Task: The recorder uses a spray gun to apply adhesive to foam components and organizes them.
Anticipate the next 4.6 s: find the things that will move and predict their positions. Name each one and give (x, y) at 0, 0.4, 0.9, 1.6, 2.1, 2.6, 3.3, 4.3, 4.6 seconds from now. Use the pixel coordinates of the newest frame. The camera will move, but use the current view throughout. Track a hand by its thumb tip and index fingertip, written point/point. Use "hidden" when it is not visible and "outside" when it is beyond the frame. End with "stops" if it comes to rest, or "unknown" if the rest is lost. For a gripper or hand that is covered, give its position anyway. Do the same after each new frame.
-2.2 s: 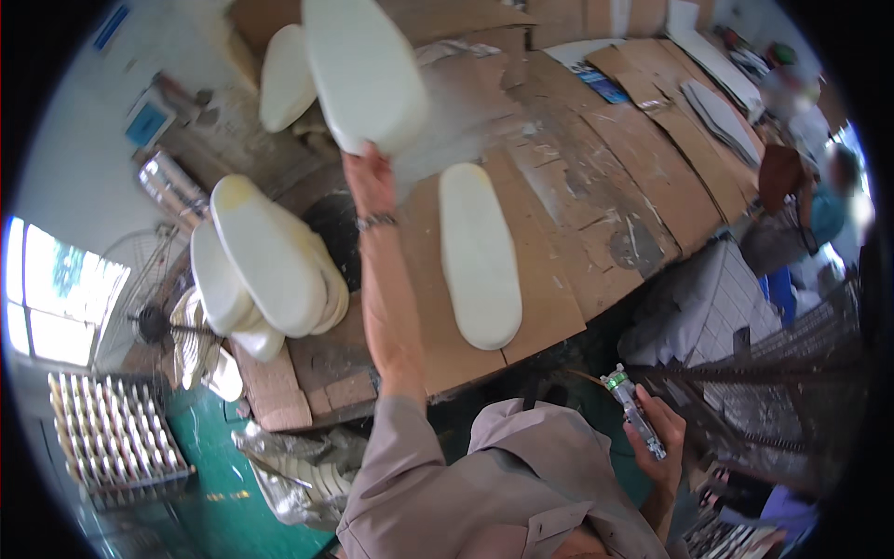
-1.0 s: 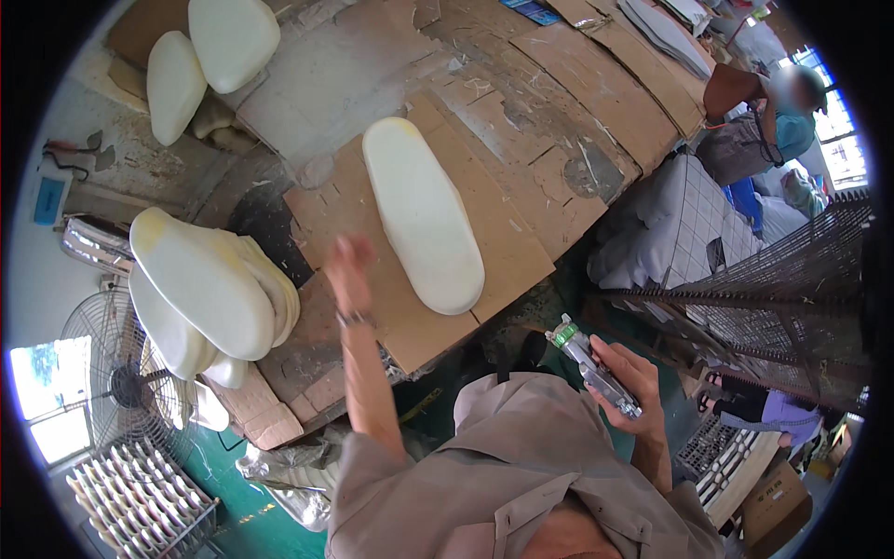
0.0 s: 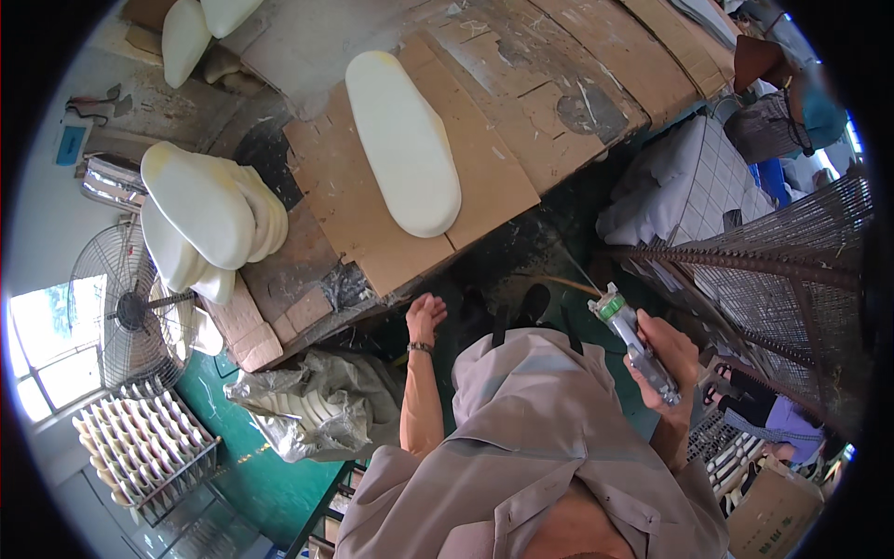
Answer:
metal spray gun: (631, 340) (637, 363) (639, 370) (662, 325) (567, 297) (451, 190) (454, 143) (458, 149) (458, 149)
white foam pad: (404, 144) (404, 144) (404, 144) (407, 143) (390, 135) (255, 184) (233, 211) (164, 234) (219, 286)
left hand: (431, 295)/(432, 294) (414, 238)/(411, 234) (418, 247)/(414, 235) (423, 232)/(421, 229) (399, 200)/(385, 181) (292, 295)/(280, 268) (279, 322)/(264, 294) (173, 278)/(172, 273) (202, 303)/(197, 295)
right hand: (630, 360)/(634, 320) (638, 371)/(641, 334) (646, 385)/(639, 348) (661, 345)/(671, 302) (601, 309)/(606, 261) (490, 199)/(481, 164) (482, 177)/(475, 144) (467, 263)/(475, 239) (466, 236)/(475, 215)

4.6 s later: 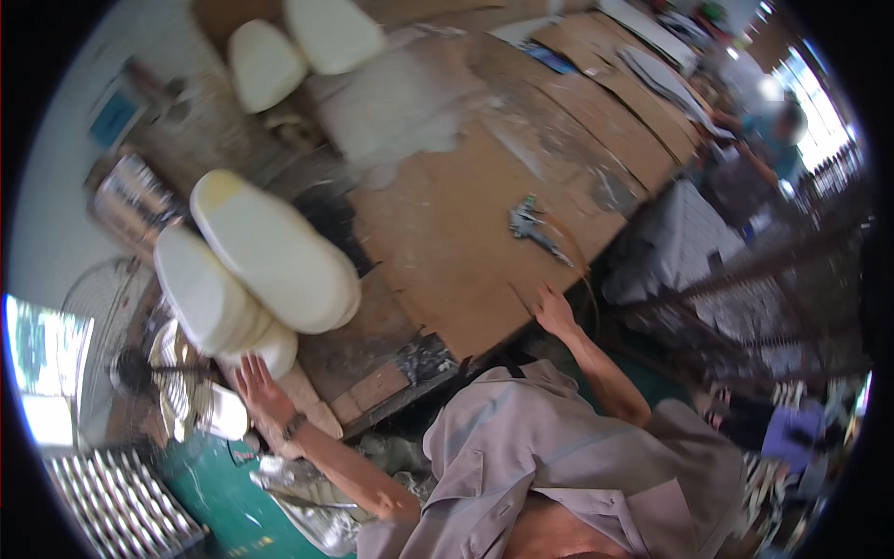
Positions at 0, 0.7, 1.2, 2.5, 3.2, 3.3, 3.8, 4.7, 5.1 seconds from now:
metal spray gun: (531, 226) (529, 221) (516, 171) (524, 166) stops
woven sack: (319, 506) (319, 506) (319, 506) (367, 486) (371, 479) (374, 477) (358, 501) (344, 502) (344, 502)
stack of foam pads: hidden hidden (359, 500) (359, 500) (359, 500) (359, 500) (359, 500) (336, 515) (341, 512)
left hand: (252, 371)/(241, 361) (426, 457)/(428, 457) (476, 465)/(470, 467) (455, 500)/(450, 501) (382, 523)/(380, 527) (372, 545)/(367, 553) (342, 546)/(332, 547) (321, 538)/(309, 540) (317, 522)/(312, 529)
right hand: (537, 305)/(542, 286) (541, 250)/(545, 238) (525, 191)/(531, 176) (420, 493)/(405, 498) (419, 482)/(417, 477) (398, 495)/(390, 485) (306, 502)/(298, 488) (364, 508)/(371, 496) (362, 507)/(368, 501)

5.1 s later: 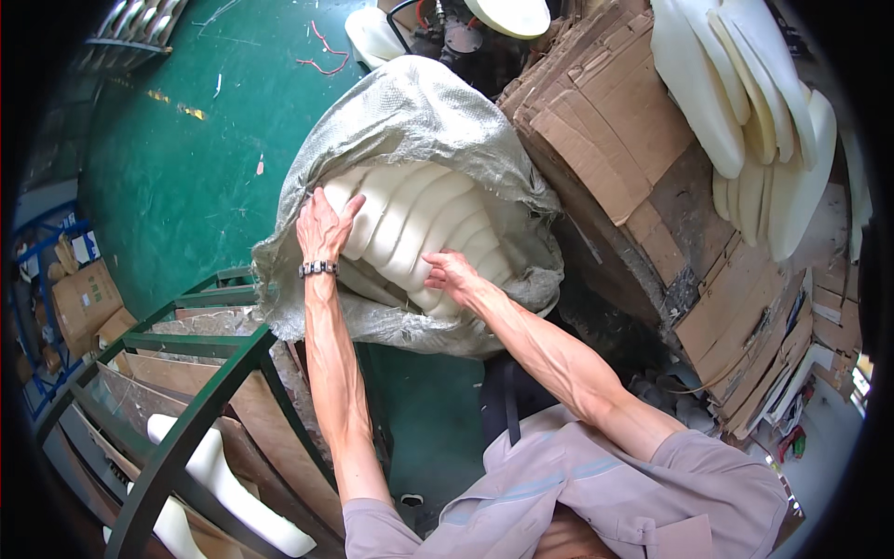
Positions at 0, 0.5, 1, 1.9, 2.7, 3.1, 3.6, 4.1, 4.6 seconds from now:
metal spray gun: (757, 313) (757, 313) (757, 313) (757, 313) (757, 313) (757, 313) (757, 313) (757, 310) (767, 384)
stack of foam pads: (395, 224) (415, 222) (424, 250) (703, 440) (746, 366) (768, 363) (762, 316) (773, 319) (769, 322)
yellow-stained foam pad: hidden hidden hidden (720, 484) (758, 386) (780, 388) (783, 331) (791, 332) (786, 338)
left hand: (359, 195)/(324, 188) (360, 186)/(343, 181) (379, 219)/(341, 207) (675, 485)/(651, 438) (718, 368)/(757, 321) (735, 380)/(766, 327) (768, 334)/(775, 298) (770, 327)/(766, 285) (770, 324)/(765, 281)
right hand: (424, 252)/(426, 252) (474, 234)/(455, 232) (483, 233)/(447, 233) (741, 431)/(715, 415) (753, 384)/(753, 368) (774, 392)/(776, 365) (788, 286)/(772, 273) (740, 320)/(751, 318) (762, 389)/(765, 389)

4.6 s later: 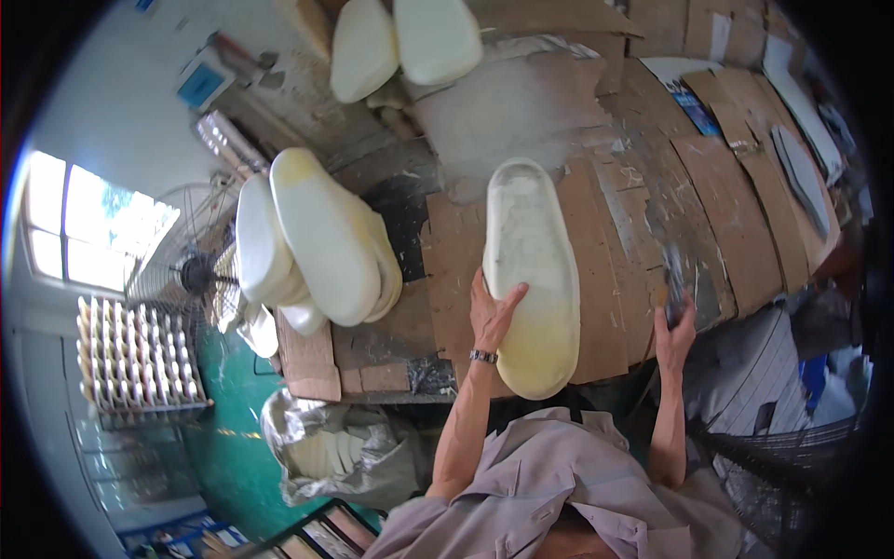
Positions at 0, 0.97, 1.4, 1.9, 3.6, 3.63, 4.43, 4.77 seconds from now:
metal spray gun: (675, 284) (600, 521) (626, 542) (648, 552) (683, 525) (684, 523) (652, 477) (628, 462)
yellow-stained foam pad: (531, 277) (533, 307) (533, 307) (533, 307) (537, 291) (538, 292) (446, 172) (362, 43)
left hand: (524, 286)/(480, 268) (508, 379)/(493, 354) (474, 449)/(472, 451) (483, 468)/(484, 469) (524, 381)/(523, 371) (524, 383)/(522, 371) (440, 312)/(425, 269) (355, 108)/(357, 97)
right hand: (665, 305)/(680, 291) (577, 540)/(612, 515) outside/(636, 541) outside/(659, 549) (669, 543)/(692, 516) (669, 542)/(692, 515) (642, 492)/(664, 461) (617, 480)/(639, 445)

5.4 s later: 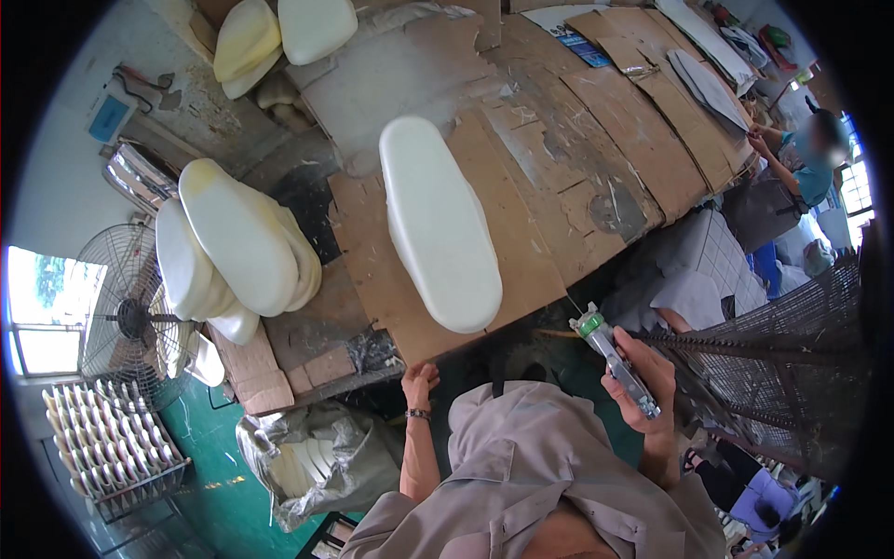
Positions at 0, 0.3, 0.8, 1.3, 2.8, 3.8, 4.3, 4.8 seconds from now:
metal spray gun: (613, 361) (632, 390) (656, 422) (659, 442) (641, 341) (636, 377) (635, 395) (618, 381)
white foam pad: (440, 224) (440, 224) (440, 224) (440, 224) outside (328, 52) stops
left hand: (425, 363)/(423, 359) (441, 412)/(444, 409) (455, 394)/(455, 391) (460, 368)/(458, 361) (400, 26)/(389, 12) (437, 403)/(433, 399) (438, 210)/(405, 176) (457, 274)/(428, 244)
right hand: (606, 379)/(616, 335) (627, 403)/(639, 360) (648, 438)/(658, 406) (659, 451)/(663, 424) (634, 362)/(645, 315) (637, 383)/(643, 345) (629, 405)/(637, 368) (615, 393)/(619, 356)

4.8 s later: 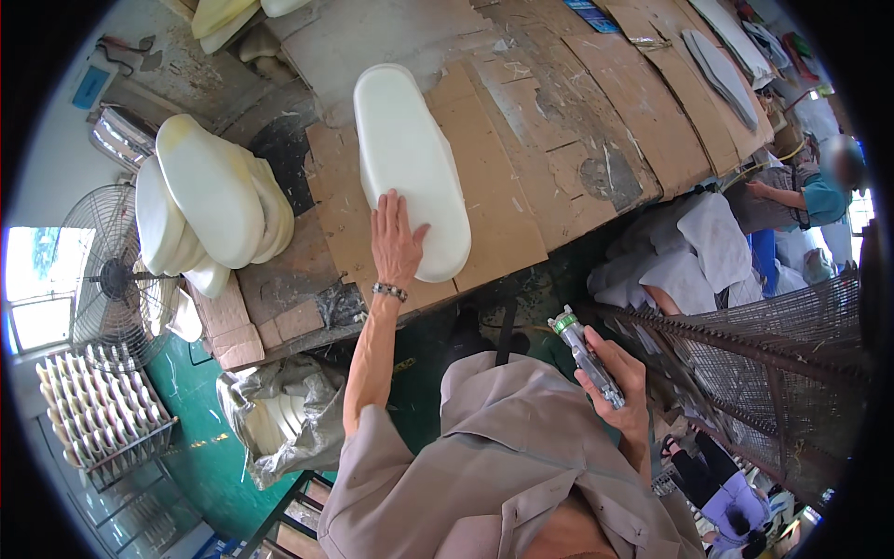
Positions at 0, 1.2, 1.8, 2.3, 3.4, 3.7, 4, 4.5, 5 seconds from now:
metal spray gun: (585, 358) (555, 342) (554, 344) (553, 335) (561, 334) (571, 350) (593, 353) (618, 386) (630, 399)
left hand: (425, 227)/(395, 194) (385, 177)/(359, 177) (379, 176)/(361, 166) (375, 155)/(360, 136) (481, 292)/(490, 271) (468, 297)/(473, 293) (441, 325)/(446, 335) (435, 370)/(437, 373) (442, 364)/(443, 362)
right hand: (582, 371)/(588, 329) (566, 363)/(554, 314) (558, 357)/(553, 316) (558, 350)/(553, 309) (567, 350)/(565, 306) (569, 365)/(575, 321) (588, 370)/(599, 324) (615, 397)/(628, 356) (624, 414)/(634, 379)

